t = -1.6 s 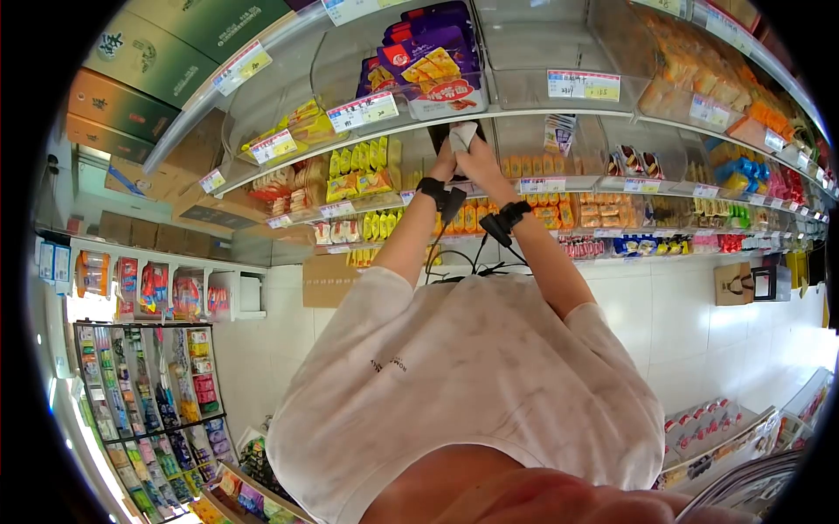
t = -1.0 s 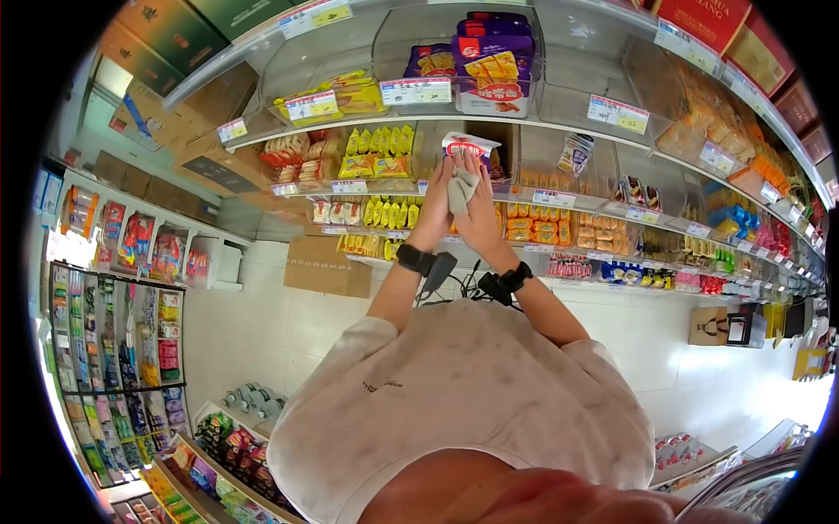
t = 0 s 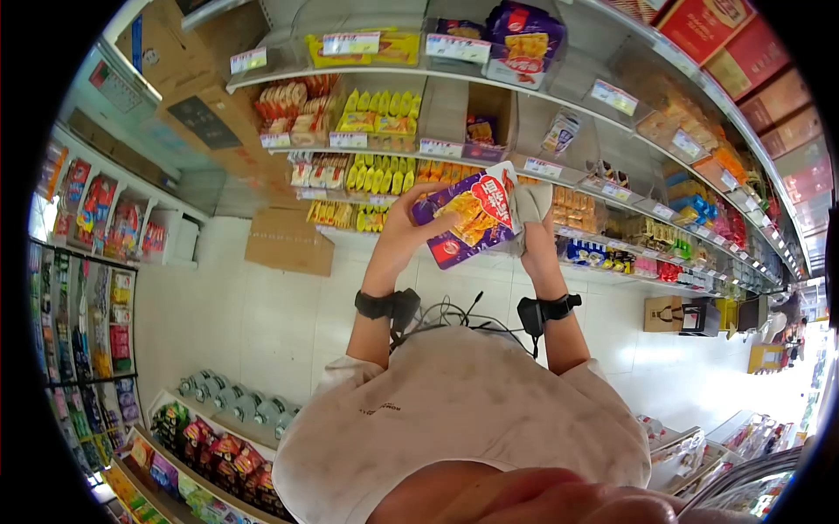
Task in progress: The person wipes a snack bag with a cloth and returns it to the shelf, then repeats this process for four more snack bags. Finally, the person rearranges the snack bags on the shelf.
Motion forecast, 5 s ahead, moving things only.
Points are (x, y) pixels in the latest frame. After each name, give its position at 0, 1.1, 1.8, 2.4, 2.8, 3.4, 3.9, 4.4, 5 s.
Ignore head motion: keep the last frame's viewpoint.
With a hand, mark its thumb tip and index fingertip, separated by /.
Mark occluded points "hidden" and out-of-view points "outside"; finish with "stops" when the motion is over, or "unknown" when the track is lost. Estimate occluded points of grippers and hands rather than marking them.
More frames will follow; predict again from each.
grey cloth: (530, 206) (619, 304) (630, 303) (593, 290) (556, 229) (555, 234) (603, 295) (636, 316) (616, 314)
purple snack bag: (469, 215) (612, 289) (614, 306) (585, 256) (523, 267) (510, 248) (592, 281) (639, 280) (620, 287)
left hand: (456, 211)/(449, 187) (631, 277)/(623, 273) (622, 289)/(616, 296) (587, 257)/(591, 243) (546, 254)/(536, 238) (520, 236)/(511, 222) (610, 269)/(600, 252) (654, 299)/(643, 295) (635, 278)/(629, 272)
right hand: (524, 195)/(521, 184) (615, 306)/(619, 285) (626, 310)/(625, 294) (584, 295)/(587, 267) (547, 238)/(548, 216) (553, 244)/(553, 214) (598, 299)/(601, 279) (627, 324)/(638, 306) (615, 316)/(613, 296)

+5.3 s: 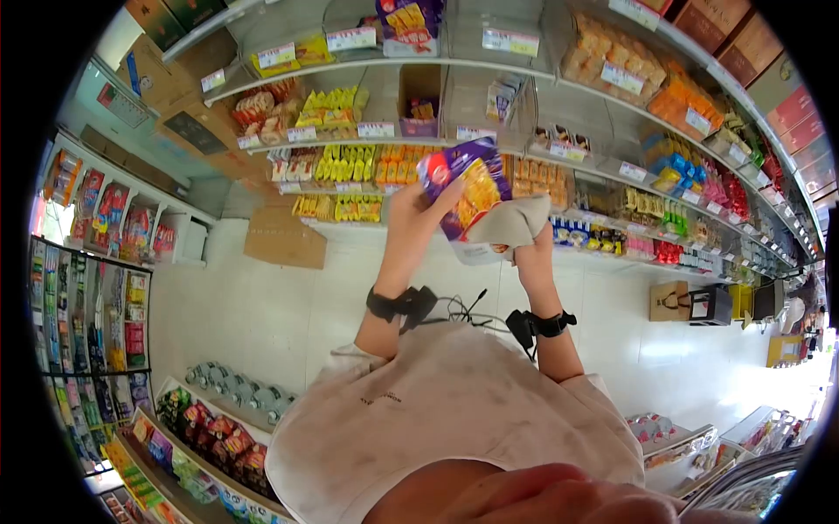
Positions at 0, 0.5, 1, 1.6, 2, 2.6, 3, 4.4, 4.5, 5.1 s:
grey cloth: (511, 223) (441, 172) (392, 158) (387, 96) (411, 60) (437, 25) (429, 23) (427, 26) (413, 31) (439, 119)
purple snack bag: (471, 196) (393, 159) (307, 146) (373, 115) (404, 79) (406, 19) (405, 23) (407, 27) stops
left hand: (453, 182)/(457, 182) (349, 156)/(349, 149) (277, 155)/(280, 149) (334, 107)/(339, 105) (375, 59)/(376, 58) (373, 4)/outside (375, 14)/(373, 10) (378, 11)/(380, 6) (383, 15)/(386, 11) (420, 109)/(422, 105)
right hand: (507, 222)/(503, 209) (433, 175)/(442, 156) (391, 167)/(396, 142) (385, 106)/(384, 87) (402, 63)/(420, 43) (425, 25)/(434, 9) (438, 27)/(433, 9) (427, 34)/(428, 0) (417, 38)/(408, 5) (448, 125)/(442, 111)

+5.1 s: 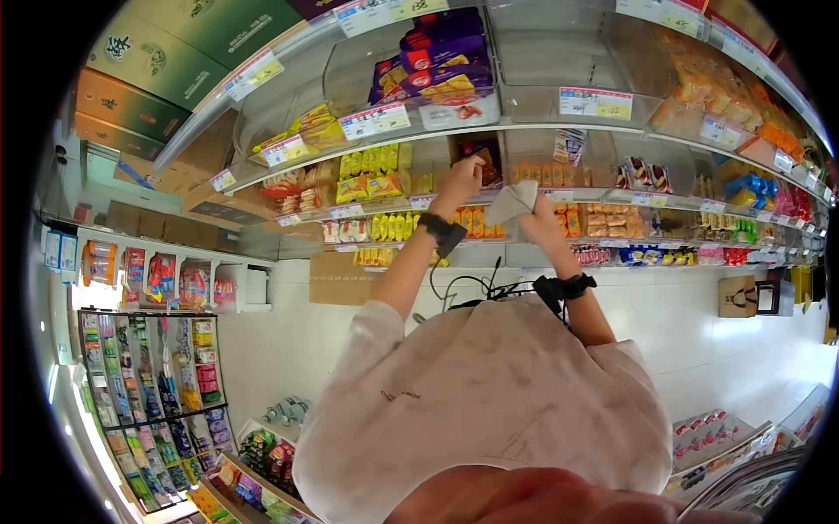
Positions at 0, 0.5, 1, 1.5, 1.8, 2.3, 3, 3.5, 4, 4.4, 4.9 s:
grey cloth: (511, 204) (532, 197) (525, 195) (525, 199) (542, 183) (486, 190) (477, 272) (425, 331) (599, 250) (654, 313) (642, 339)
purple snack bag: (484, 164) (484, 169) (488, 172) (489, 172) (485, 155) (441, 216) (418, 275) (413, 265) (524, 285) (598, 314) (634, 292)
left hand: (479, 169)/(479, 162) (481, 174)/(483, 158) (489, 174)/(490, 156) (482, 173)/(482, 168) (487, 154)/(482, 141) (440, 199)/(431, 192) (387, 280)/(375, 260) (394, 298)/(417, 263) (498, 295)/(506, 279) (578, 314)/(573, 308) (632, 330)/(630, 276)
right hand: (523, 212)/(513, 193) (541, 204)/(533, 185) (535, 204)/(524, 188) (532, 208)/(523, 192) (543, 195)/(544, 170) (475, 205)/(478, 178) (461, 280)/(471, 250) (415, 333)/(400, 282) (603, 253)/(589, 233) (655, 318)/(649, 282) (631, 332)/(640, 295)

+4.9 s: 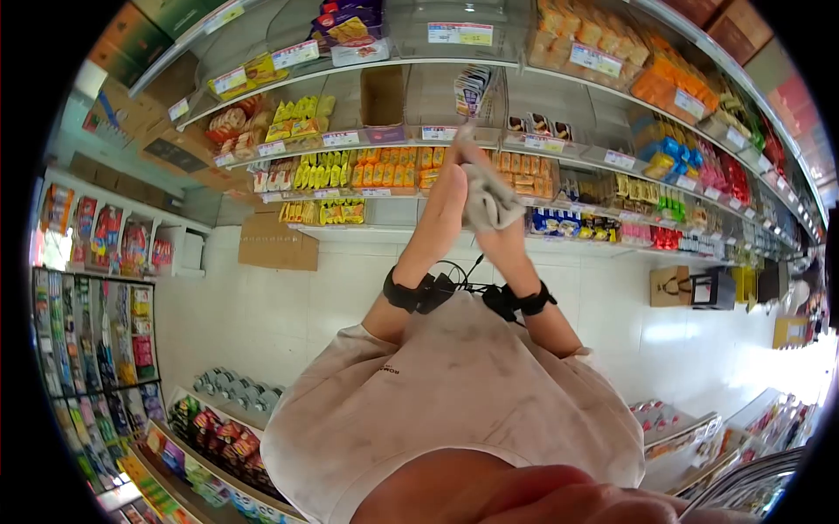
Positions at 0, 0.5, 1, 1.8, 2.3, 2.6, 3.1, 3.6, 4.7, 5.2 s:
grey cloth: (489, 200) (490, 156) (435, 168) (340, 150) (267, 181) (320, 177) (431, 166) (520, 168) (487, 158) (419, 163)
purple snack bag: (464, 141) (443, 195) (383, 180) (287, 184) (265, 170) (292, 173) (393, 186) (482, 188) (443, 197) (388, 164)
left hand: (459, 167)/(466, 138) (410, 157)/(434, 162) (360, 154)/(376, 168) (261, 175)/(285, 173) (246, 180)/(272, 170) (273, 163)/(292, 171) (385, 180)/(387, 181) (463, 197)/(465, 185) (417, 201)/(416, 198) (367, 183)/(367, 178)
right hand: (475, 191)/(477, 152) (486, 164)/(485, 136) (419, 179)/(424, 142) (332, 148)/(335, 143) (266, 212)/(257, 185) (308, 175)/(316, 169) (421, 156)/(424, 146) (522, 161)/(522, 155) (483, 143)/(477, 151) (409, 153)/(408, 153)

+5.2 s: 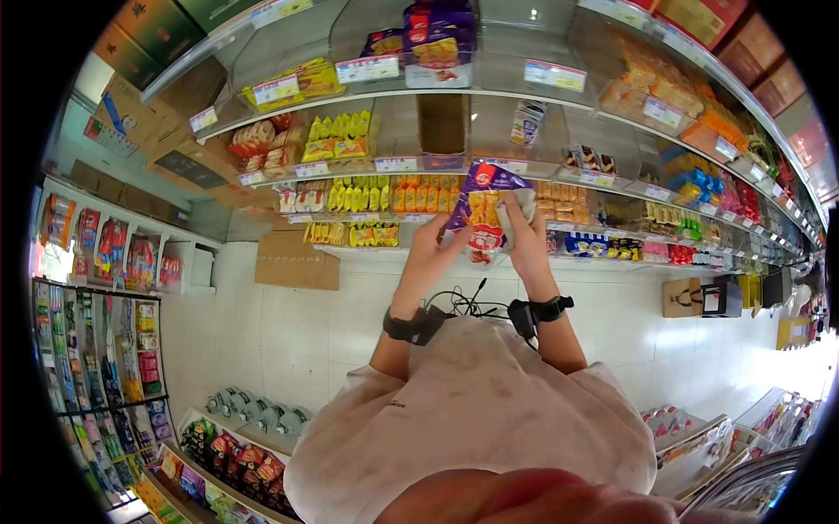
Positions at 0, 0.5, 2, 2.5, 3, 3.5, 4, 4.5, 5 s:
grey cloth: (518, 210) (452, 233) (471, 168) (579, 83) hidden hidden hidden hidden (492, 43)
purple snack bag: (438, 56) (438, 56) (438, 56) (438, 56) (439, 55) (408, 130) (400, 146) (380, 146) (401, 149)
purple snack bag: (488, 210) (422, 245) (413, 153) (427, 124) (376, 139) (344, 130) (355, 138) (364, 145) (373, 152)
purple snack bag: hidden hidden hidden hidden hidden (403, 33) (403, 33) (421, 48) (417, 128)
left hand: (471, 230)/(465, 224) (412, 224)/(426, 217) (391, 142)/(389, 140) (414, 111)/(409, 106) (363, 118)/(372, 116) (336, 126)/(374, 115) (378, 137)/(382, 118) (366, 143)/(363, 126) (374, 141)/(391, 134)
right hand: (509, 200)/(503, 198) (451, 215)/(451, 213) (459, 169)/(453, 163) (579, 85)/(594, 66) (463, 38)/(465, 13) (399, 81)/(408, 69) (386, 82)/(392, 65) (448, 32)/(447, 17) (422, 92)/(424, 81)

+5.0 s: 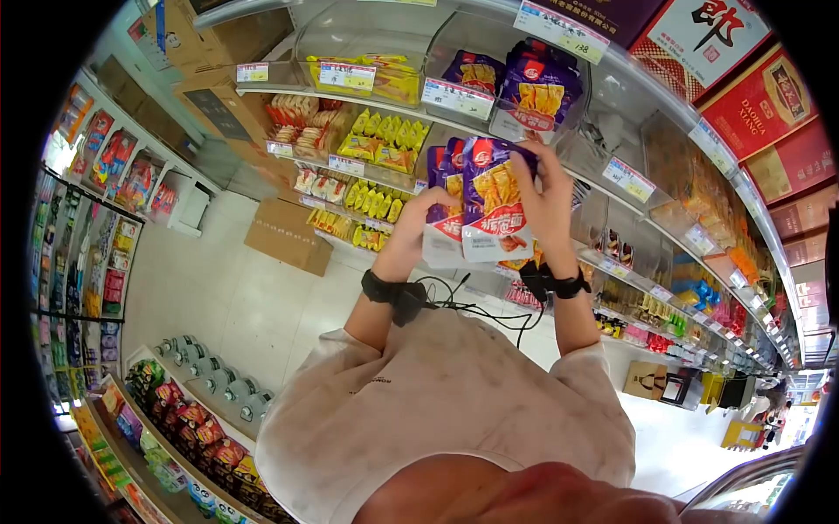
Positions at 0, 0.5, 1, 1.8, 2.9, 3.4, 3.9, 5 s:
purple snack bag: (497, 196) (459, 171) (470, 188) (448, 190) (440, 177) hidden hidden hidden
purple snack bag: (536, 101) (536, 101) (536, 101) (537, 109) (478, 217) (452, 199) (462, 203) (443, 179)
purple snack bag: hidden hidden hidden hidden (537, 104) (537, 104) (537, 104) (485, 215)
left hand: (444, 188)/(462, 184) (457, 179)/(454, 164) (449, 164)/(486, 164) (434, 168)/(442, 163) (473, 187)/(474, 175) (445, 168)/(458, 165) (435, 166)/(454, 169) (453, 174)/(481, 178)
right hand: (515, 160)/(521, 149) (460, 203)/(471, 176) (473, 223)/(488, 192) (569, 109)/(581, 99) (498, 178)/(516, 155) (459, 202)/(468, 156) (556, 128)/(583, 97) (508, 183)/(510, 172)

